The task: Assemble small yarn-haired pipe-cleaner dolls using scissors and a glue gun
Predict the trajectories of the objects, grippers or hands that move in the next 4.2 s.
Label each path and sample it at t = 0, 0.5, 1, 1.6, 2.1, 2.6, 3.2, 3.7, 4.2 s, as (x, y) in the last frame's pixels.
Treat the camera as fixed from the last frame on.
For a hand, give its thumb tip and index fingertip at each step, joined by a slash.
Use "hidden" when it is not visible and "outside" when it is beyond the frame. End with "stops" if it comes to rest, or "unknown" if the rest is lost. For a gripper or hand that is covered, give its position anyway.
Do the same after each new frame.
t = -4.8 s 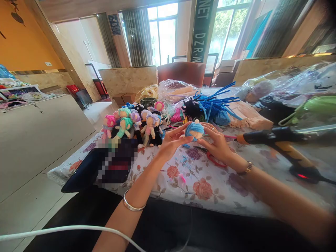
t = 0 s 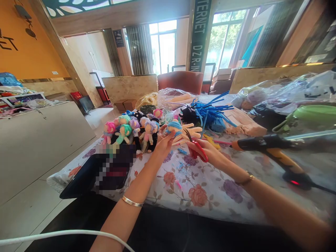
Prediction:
pipe-cleaner doll with blue yarn hair: (179, 131) (187, 134) (187, 132) (193, 128) (185, 124) (185, 124) (188, 126) stops
red-handled scissors: (195, 146) (206, 144) (209, 145) (212, 145) (205, 147) (205, 148) (202, 148) stops
left hand: (175, 131)/(167, 123) (184, 135)/(180, 128) (186, 137)/(180, 128) (192, 131)/(188, 121) (182, 129)/(177, 120) (182, 130)/(176, 120) (187, 134)/(181, 121) stops
right hand: (185, 143)/(192, 152) (194, 140)/(202, 138) (195, 141)/(202, 139) (199, 137)/(206, 137) (194, 141)/(198, 145) (191, 143)/(194, 153) stops

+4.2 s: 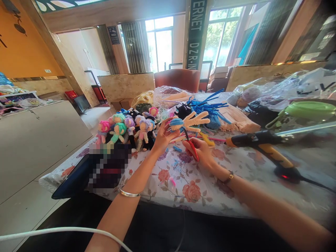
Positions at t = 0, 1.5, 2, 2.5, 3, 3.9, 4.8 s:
red-handled scissors: (191, 146) (190, 145) (189, 144) (189, 144) (190, 145) (190, 145) (196, 154)
right hand: (182, 142)/(188, 149) (184, 147)/(185, 148) (183, 145)/(185, 149) (185, 142)/(182, 149) (185, 145)/(187, 152) (186, 145)/(189, 154) (192, 159)/(194, 150)

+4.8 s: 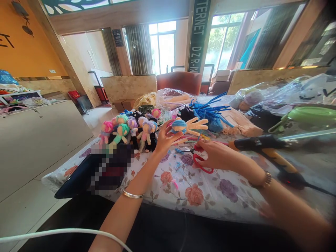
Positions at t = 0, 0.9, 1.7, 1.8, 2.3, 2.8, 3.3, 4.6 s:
pipe-cleaner doll with blue yarn hair: (185, 127) (191, 133) (184, 130) (182, 129) (183, 128) stops
red-handled scissors: (198, 157) (205, 141) (209, 138) (203, 143) (195, 149) stops
left hand: (183, 133)/(176, 120) (185, 132)/(185, 126) (180, 129)/(176, 122) (179, 129)/(174, 121) (177, 129)/(174, 119) (178, 130)/(176, 120) stops
right hand: (195, 162)/(197, 152) (195, 136)/(199, 134) (198, 132)/(202, 135) (190, 139)/(195, 145) (184, 146)/(193, 154) stops

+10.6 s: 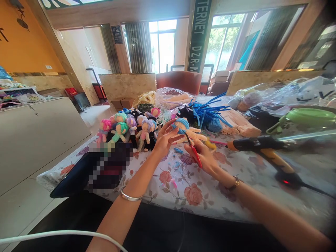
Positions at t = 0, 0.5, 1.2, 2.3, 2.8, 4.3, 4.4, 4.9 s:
red-handled scissors: (193, 150) (201, 142) (206, 140) (194, 149) stops
left hand: (180, 129)/(177, 121) (182, 132)/(176, 126) (188, 139)/(183, 125) (187, 138)/(180, 124) (188, 141)/(183, 126) stops
right hand: (183, 145)/(193, 153) (197, 136)/(195, 149) (200, 132)/(202, 143) (186, 142)/(191, 155) stops

